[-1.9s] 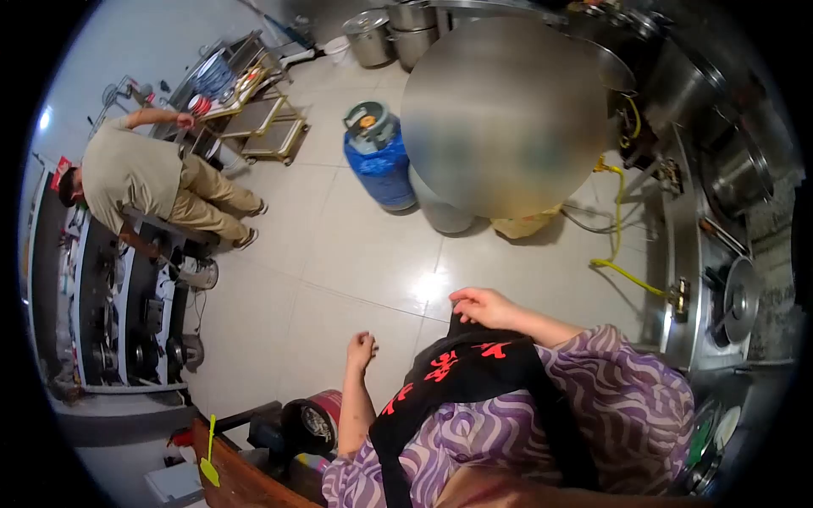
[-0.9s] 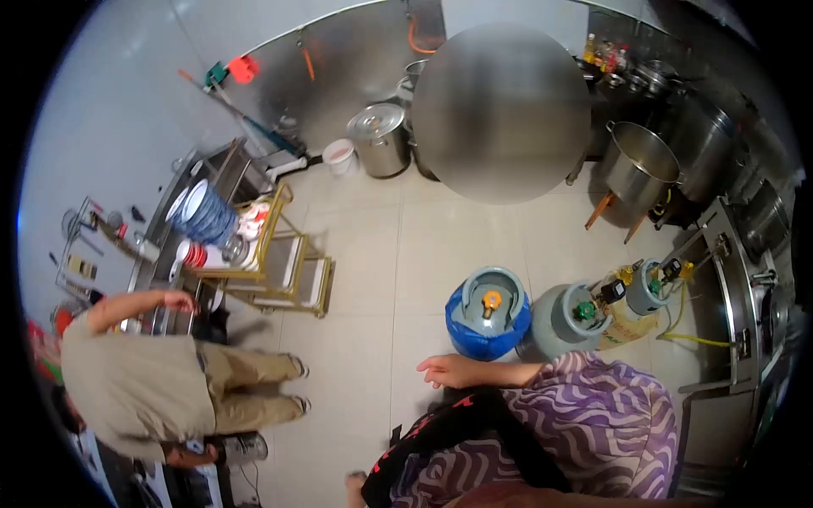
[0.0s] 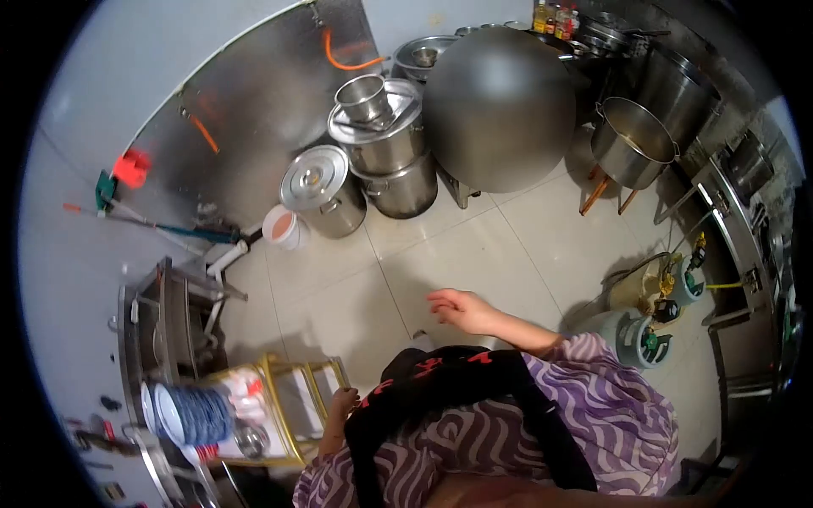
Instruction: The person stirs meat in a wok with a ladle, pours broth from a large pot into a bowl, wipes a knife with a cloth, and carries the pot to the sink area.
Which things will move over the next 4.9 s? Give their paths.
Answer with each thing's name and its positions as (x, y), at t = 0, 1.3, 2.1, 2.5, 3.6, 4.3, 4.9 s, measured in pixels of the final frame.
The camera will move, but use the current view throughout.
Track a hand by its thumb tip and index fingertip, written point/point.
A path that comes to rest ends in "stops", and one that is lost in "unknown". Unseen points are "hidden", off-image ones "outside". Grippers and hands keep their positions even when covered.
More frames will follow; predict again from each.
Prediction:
blue-and-white ceramic bowl: hidden (505, 94) (502, 357) (499, 446) outside hidden hidden
left hand: (357, 390)/(356, 392) (419, 120)/(420, 126) (537, 246)/(536, 250) (573, 326)/(571, 327) (636, 427)/(632, 427) (726, 407)/(723, 410) (736, 375)/(734, 376)
right hand: (440, 309)/(429, 298) (505, 101)/(503, 103) (467, 347)/(471, 355) (470, 439)/(475, 439) outside unknown

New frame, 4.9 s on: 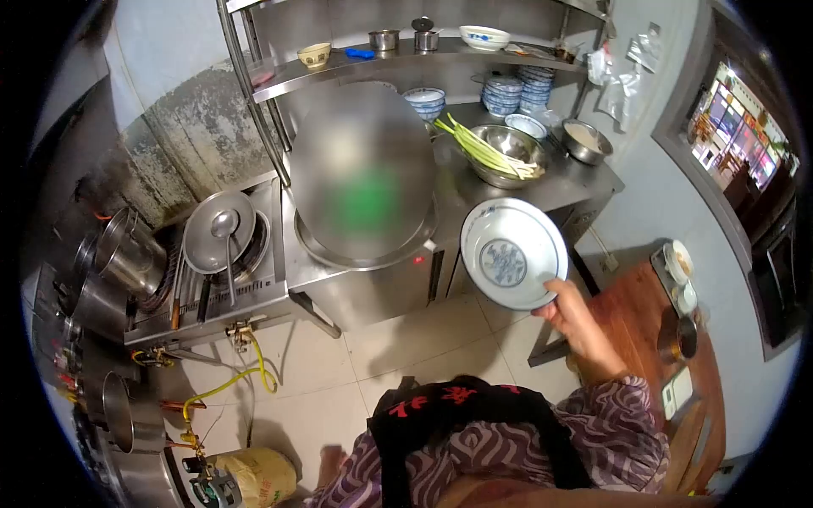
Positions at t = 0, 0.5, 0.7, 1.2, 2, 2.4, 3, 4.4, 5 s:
blue-and-white ceramic bowl: (513, 253) (461, 82) (445, 98) (425, 94) (423, 102) hidden hidden hidden hidden
left hand: (340, 434)/(341, 435) (374, 375)/(378, 377) (415, 368)/(420, 369) (449, 376)/(455, 378) (468, 390)/(470, 394) (491, 453)/(494, 451) outside unknown
right hand: (548, 281)/(535, 281) (481, 90)/(478, 96) (462, 86)/(464, 85) (442, 83)/(440, 90) (432, 94)/(434, 95) (346, 133)/(344, 136) (254, 494)/(256, 495) unknown

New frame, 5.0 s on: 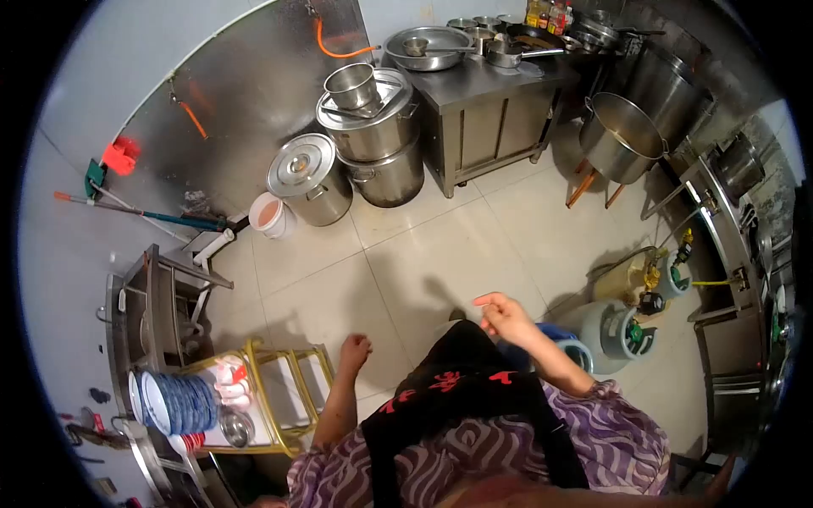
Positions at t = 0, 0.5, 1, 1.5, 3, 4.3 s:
small round steel pot: (352, 89) (352, 89) (352, 89) (350, 84) (478, 71) (483, 62)
long-handled steel ladle: (438, 50) (438, 50) (438, 50) (437, 54) (402, 56) (402, 56)
left hand: (366, 339)/(366, 337) (379, 186)/(382, 190) (345, 93)/(346, 96) (343, 91)/(343, 93) (457, 67)/(458, 69) (583, 97)/(581, 102)
right hand: (485, 308)/(475, 304) (455, 120)/(450, 121) (467, 54)/(471, 45) (464, 48)/(469, 52) (539, 110)/(535, 112) (664, 138)/(668, 139)

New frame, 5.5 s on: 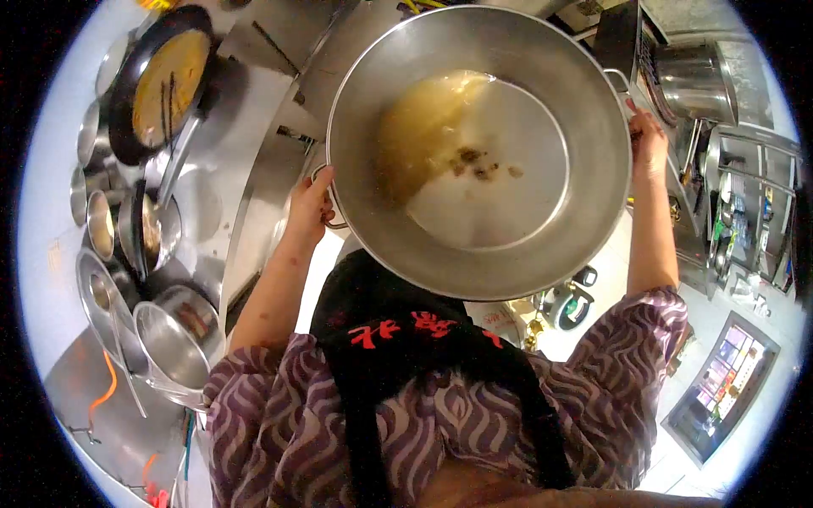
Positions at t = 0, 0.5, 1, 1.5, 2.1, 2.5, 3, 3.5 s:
large two-handled steel stockpot: (479, 155) (444, 268) (319, 403) (225, 433) (203, 424) (199, 428) (198, 431) (185, 447)
left hand: (330, 168)/(325, 178) (278, 356)/(278, 354) (226, 426)/(237, 431) (197, 409)/(209, 413) (198, 393)/(209, 399) (200, 391)/(208, 397) stops
right hand: (640, 111)/(628, 106) (784, 208)/(758, 123) unknown

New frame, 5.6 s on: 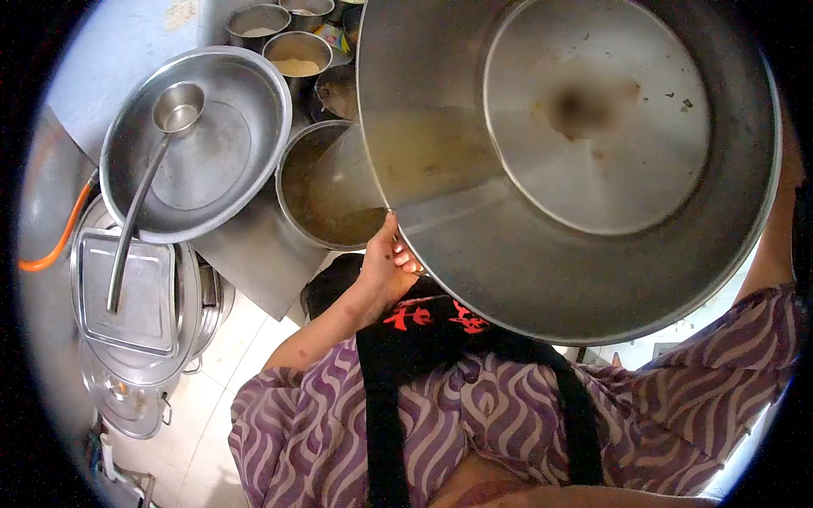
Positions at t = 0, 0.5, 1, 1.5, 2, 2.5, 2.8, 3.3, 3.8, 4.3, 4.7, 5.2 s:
large two-handled steel stockpot: hidden hidden hidden (598, 202) (602, 391) (523, 478) (486, 496) (449, 496) outside outside outside outside

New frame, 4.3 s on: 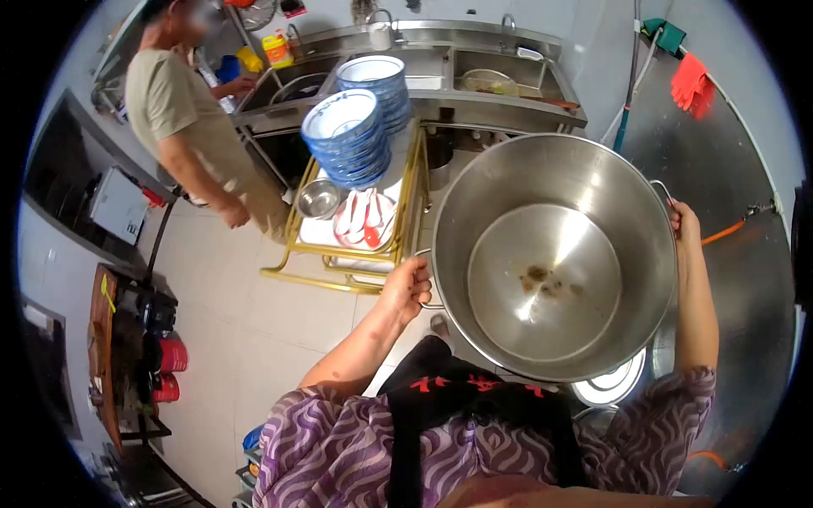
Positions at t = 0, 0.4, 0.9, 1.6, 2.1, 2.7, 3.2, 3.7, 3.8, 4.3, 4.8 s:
large two-handled steel stockpot: (554, 258) (551, 259) (552, 236) (548, 226) (542, 237) (542, 237) (542, 237) (542, 237) (542, 237) hidden hidden
left hand: (423, 259)/(420, 266) (418, 257)/(415, 265) (390, 321)/(392, 329) (391, 351)/(401, 338) (368, 438)/(376, 411) outside (194, 501)/(194, 495) (153, 465)/(154, 460) (147, 454)/(148, 450) (122, 422)/(123, 419) (120, 442)/(122, 441)
right hand: (674, 199)/(669, 201) (682, 210)/(676, 210) (695, 183)/(690, 186) (688, 173)/(680, 156) (714, 358)/(708, 311) outside/(216, 505) (162, 455)/(161, 450) (129, 440)/(128, 438) (129, 429)/(127, 426) (103, 374)/(104, 374) (90, 395)/(91, 397)

